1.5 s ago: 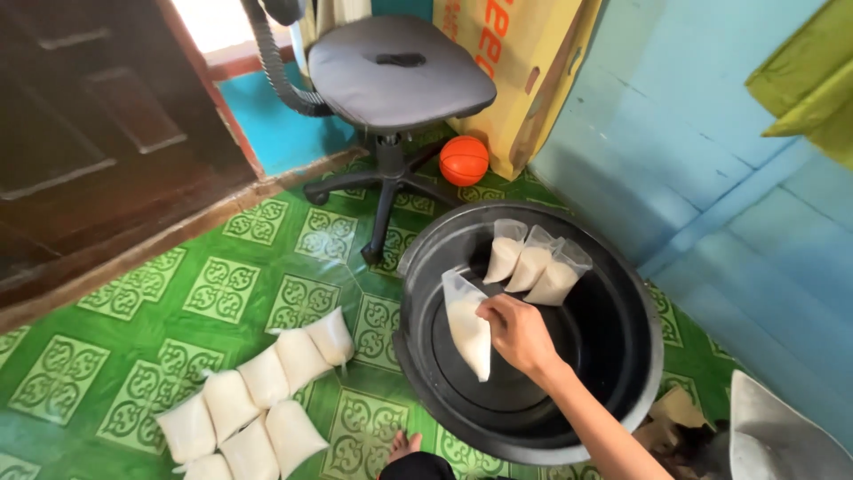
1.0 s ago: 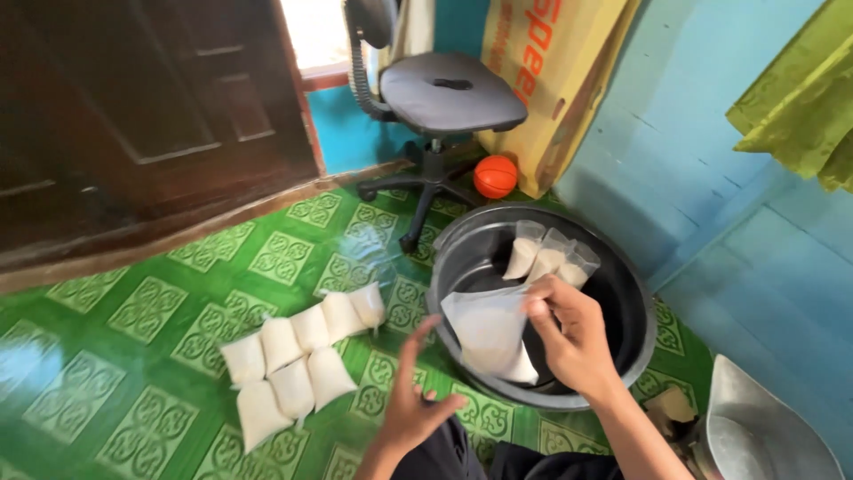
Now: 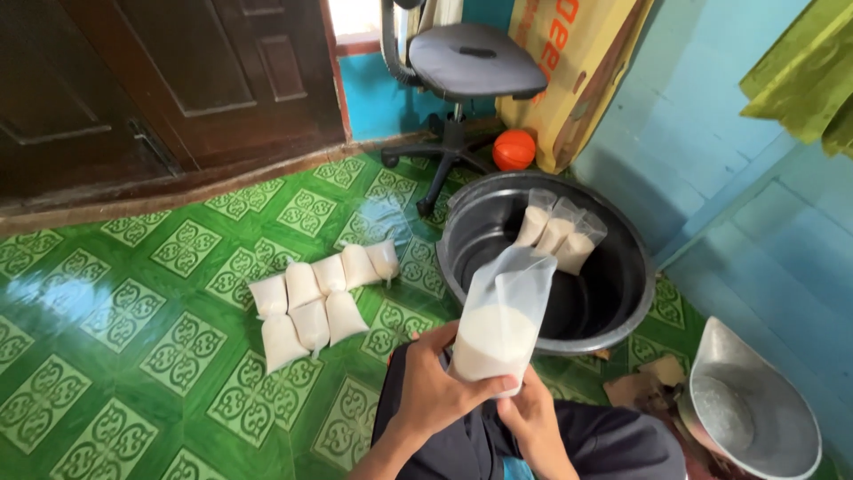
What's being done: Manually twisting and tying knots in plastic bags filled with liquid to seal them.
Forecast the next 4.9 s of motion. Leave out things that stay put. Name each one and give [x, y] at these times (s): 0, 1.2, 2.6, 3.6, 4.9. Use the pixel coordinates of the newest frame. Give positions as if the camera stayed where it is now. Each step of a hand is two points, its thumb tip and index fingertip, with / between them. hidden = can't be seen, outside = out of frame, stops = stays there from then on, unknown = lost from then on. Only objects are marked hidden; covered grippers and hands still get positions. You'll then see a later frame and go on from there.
clear plastic bag with white contents: [498, 327] [464, 367] [458, 375] [474, 364] [493, 331]
left hand: [509, 384]/[484, 333] [484, 410]/[470, 353] [476, 415]/[466, 370] [504, 383]/[495, 364] [508, 358]/[503, 334]
right hand: [500, 402]/[501, 351] [503, 391]/[493, 340] [507, 366]/[504, 359] [467, 327]/[506, 319] [508, 306]/[520, 278]

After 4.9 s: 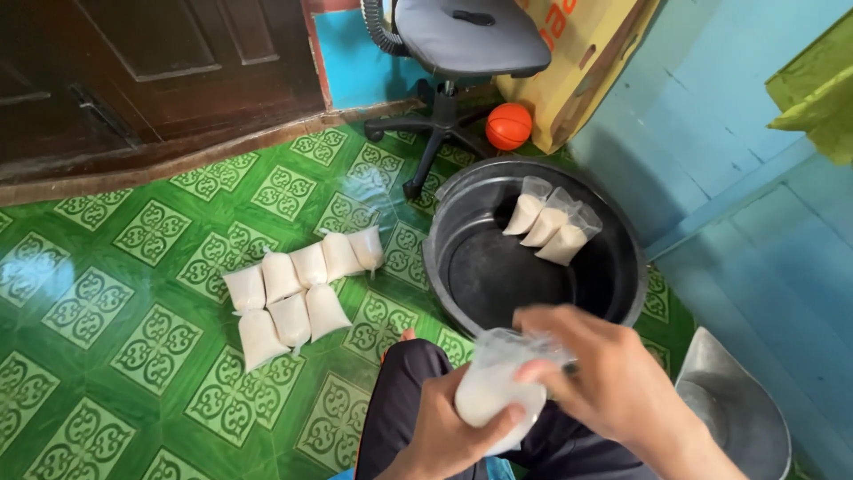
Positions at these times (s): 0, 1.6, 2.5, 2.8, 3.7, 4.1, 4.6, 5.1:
clear plastic bag with white contents: [500, 384] [513, 391] [485, 395] [485, 407] [479, 419] [481, 440] [463, 403] [427, 368]
left hand: [514, 414]/[508, 379] [513, 472]/[515, 374] [500, 420]/[494, 387] [496, 432]/[492, 399] [500, 431]/[493, 418] [500, 447]/[487, 438] [480, 415]/[476, 392] [451, 377]/[431, 368]
right hand: [522, 367]/[535, 327] outside/[442, 466] [547, 422]/[519, 379] [558, 404]/[549, 395] [490, 355]/[522, 381] [484, 386]/[529, 399] [472, 384]/[491, 378] [447, 354]/[447, 354]

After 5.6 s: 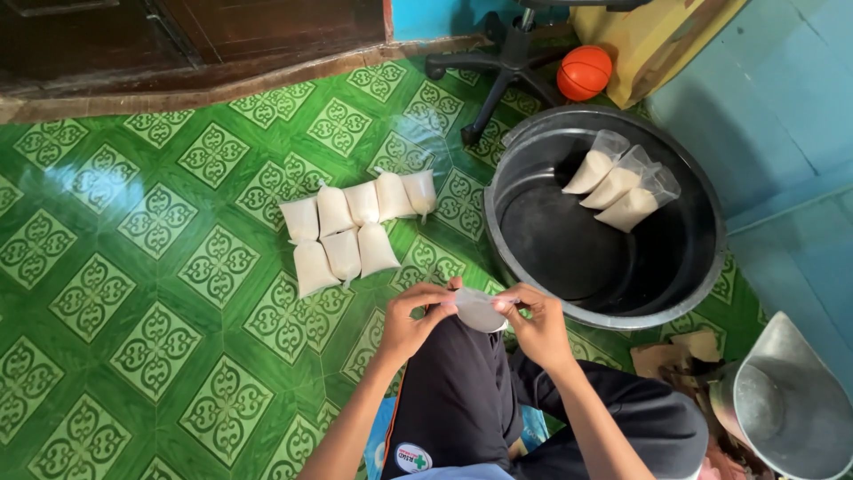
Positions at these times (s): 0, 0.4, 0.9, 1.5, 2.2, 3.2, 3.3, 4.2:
left hand: [459, 307]/[456, 295] [458, 300]/[456, 300] [475, 289]/[479, 269] [458, 321]/[456, 289] [455, 307]/[452, 281] [463, 307]/[464, 287] [462, 303]/[463, 288] [459, 296]/[452, 298]
right hand: [493, 301]/[492, 305] [498, 302]/[497, 298] [495, 299]/[493, 300] [498, 300]/[495, 301] [499, 298]/[495, 298] [496, 302]/[493, 294] [484, 315]/[492, 277] [488, 308]/[488, 305]

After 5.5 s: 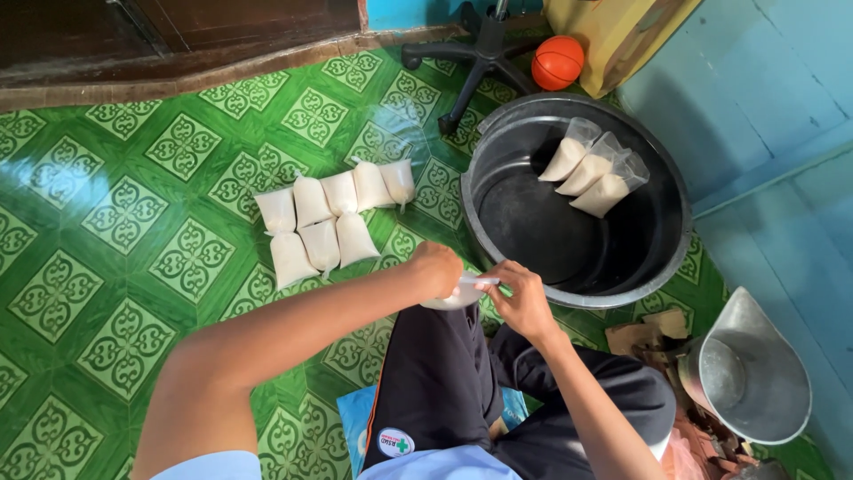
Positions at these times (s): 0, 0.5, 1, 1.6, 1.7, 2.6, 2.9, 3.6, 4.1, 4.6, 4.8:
clear plastic bag with white contents: [460, 293] [459, 292] [455, 299] [456, 303] [459, 304] [460, 307] [460, 305] [459, 304] [465, 309] [468, 318] [470, 319]
left hand: [448, 287]/[440, 278] [456, 281]/[448, 272] [455, 288]/[446, 280] [458, 289]/[448, 284] [456, 289]/[446, 283] [455, 287]/[445, 286] [458, 286]/[446, 285] [458, 286]/[446, 287] [453, 292]/[444, 295] [447, 302]/[442, 313] [441, 308]/[443, 317]
right hand: [477, 282]/[476, 284] [468, 303]/[470, 261] [465, 291]/[473, 287] [472, 282]/[486, 289] [467, 288]/[485, 293] [463, 298]/[485, 293] [463, 294]/[484, 294] [470, 285]/[486, 295] [479, 286]/[492, 300] [479, 301]/[481, 303] [485, 304]/[488, 305]

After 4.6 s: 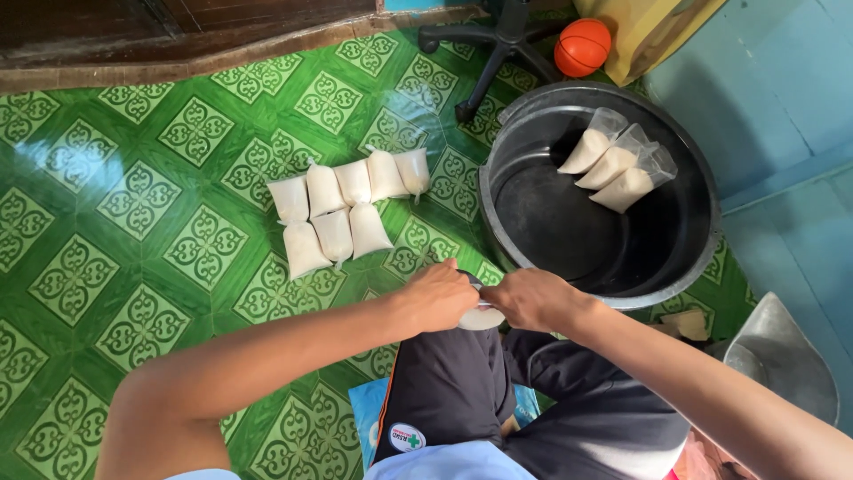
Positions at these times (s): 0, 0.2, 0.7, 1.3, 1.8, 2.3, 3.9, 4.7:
clear plastic bag with white contents: [481, 315] [483, 317] [482, 303] [469, 305] [464, 292] [463, 291] outside [539, 363]
left hand: [461, 298]/[455, 308] [455, 304]/[456, 313] [457, 301]/[449, 309] [475, 276]/[455, 311] [458, 288]/[451, 310] [459, 293]/[455, 313] [594, 406]/[570, 437] [529, 337]/[509, 337]
right hand: [493, 297]/[495, 299] [499, 302]/[503, 303] [497, 307]/[517, 312] [492, 289]/[502, 307] [475, 288]/[473, 309] [478, 287]/[483, 315] outside [607, 319]/[603, 325]

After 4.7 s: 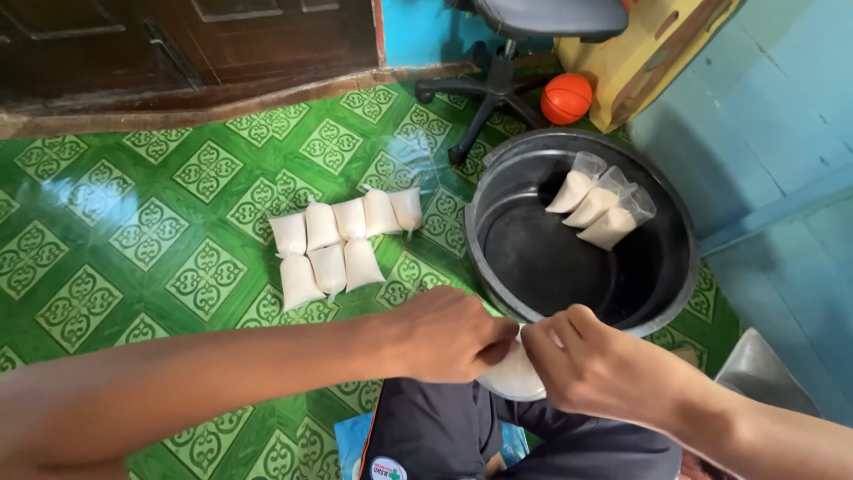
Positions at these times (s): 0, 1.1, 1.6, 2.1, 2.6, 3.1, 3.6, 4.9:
clear plastic bag with white contents: [513, 371] [492, 357] [488, 340] [482, 304] [590, 363] [464, 402] [451, 319] [440, 322]
left hand: [503, 346]/[487, 347] [491, 340]/[488, 342] [485, 333]/[477, 341] [489, 297]/[470, 302] [554, 390]/[545, 375] [461, 376]/[460, 370] [447, 300]/[437, 307] [439, 319]/[433, 327]
right hand: [573, 329]/[570, 334] [511, 327]/[525, 339] [511, 332]/[512, 337] [494, 307]/[486, 315] [539, 352]/[542, 361] [502, 343]/[492, 340] [468, 299]/[478, 310] [447, 316]/[455, 330]

